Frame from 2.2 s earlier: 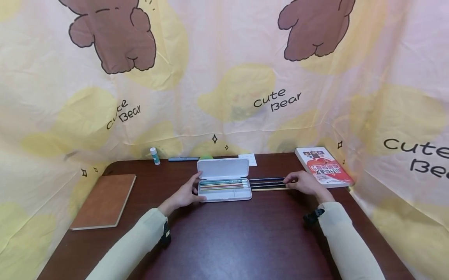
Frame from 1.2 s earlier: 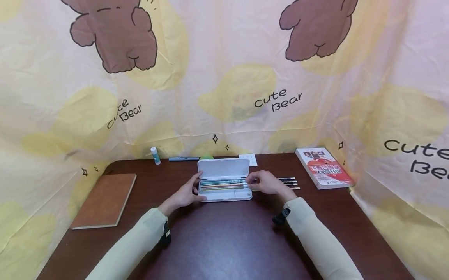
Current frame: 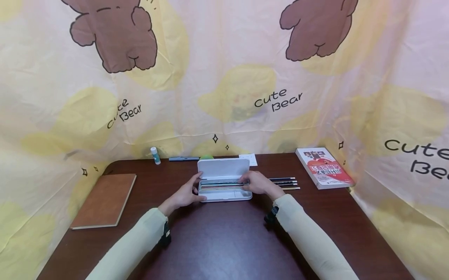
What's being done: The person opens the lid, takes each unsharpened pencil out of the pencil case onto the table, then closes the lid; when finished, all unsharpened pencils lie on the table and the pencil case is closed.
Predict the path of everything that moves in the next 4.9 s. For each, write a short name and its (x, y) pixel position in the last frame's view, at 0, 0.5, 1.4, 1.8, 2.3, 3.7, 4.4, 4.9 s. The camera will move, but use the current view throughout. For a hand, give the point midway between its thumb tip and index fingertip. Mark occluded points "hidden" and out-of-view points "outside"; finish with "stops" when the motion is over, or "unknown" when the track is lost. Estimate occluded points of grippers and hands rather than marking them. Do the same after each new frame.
teal pencil: hidden (223, 186) (223, 187) (235, 182) (257, 181) (276, 193) stops
right hand: (244, 186) (244, 189) (245, 186) (255, 182) (278, 180) (295, 191) (277, 182) (258, 182)

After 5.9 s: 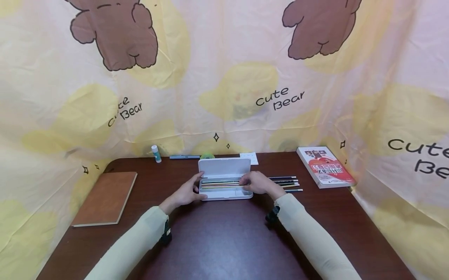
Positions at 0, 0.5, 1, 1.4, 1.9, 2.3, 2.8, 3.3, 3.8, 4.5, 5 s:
golden yellow pencil: (224, 187) (224, 186) (228, 184) (241, 181) (259, 183) (273, 186) (277, 190) stops
right hand: (246, 187) (245, 187) (251, 184) (262, 181) (281, 180) (294, 184) (298, 190) (298, 193) (290, 185) (258, 183) (246, 186)

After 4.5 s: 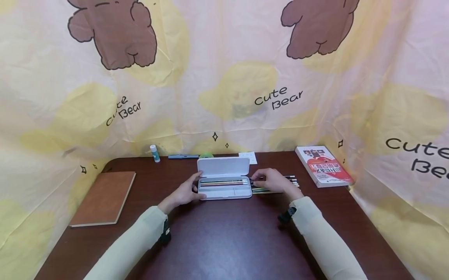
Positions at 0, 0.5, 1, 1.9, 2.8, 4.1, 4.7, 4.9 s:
light blue pencil: hidden (222, 183) (222, 183) (223, 185) (231, 182) (273, 186) (276, 193) (277, 193)
right hand: (257, 182) (245, 186) (243, 189) (243, 187) (252, 181) (294, 186) (295, 193) (296, 193)

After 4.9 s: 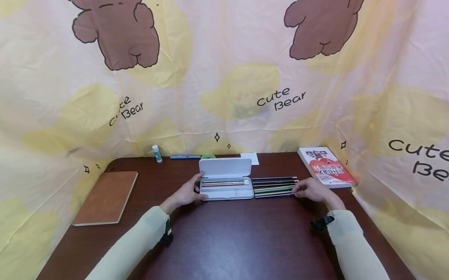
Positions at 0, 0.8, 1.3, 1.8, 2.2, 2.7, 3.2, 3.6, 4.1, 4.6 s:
right hand: (298, 194) (297, 194) (285, 185) (266, 182) (253, 182) (247, 187) stops

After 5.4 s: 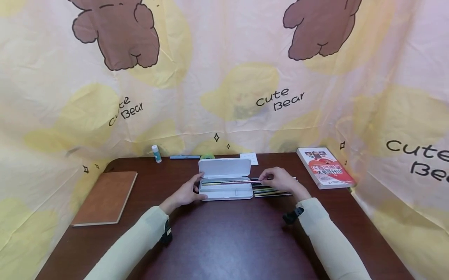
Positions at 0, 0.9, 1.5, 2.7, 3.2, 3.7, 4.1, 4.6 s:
pink pencil: (243, 183) (274, 191) (277, 196) stops
right hand: (265, 181) (296, 191) (298, 196) (279, 185) (259, 182) (247, 184) (245, 186) (246, 190)

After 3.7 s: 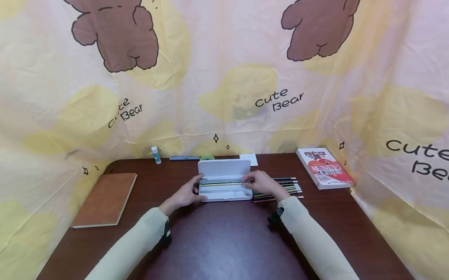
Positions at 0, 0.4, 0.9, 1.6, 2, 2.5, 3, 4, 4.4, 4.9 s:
pale yellow pencil: (223, 184) (223, 186) (223, 188) (224, 188) (226, 188) (238, 185) (255, 186) (277, 202) stops
right hand: (247, 184) (245, 187) (245, 191) (245, 190) (247, 187) (259, 184) (278, 185) (297, 200) stops

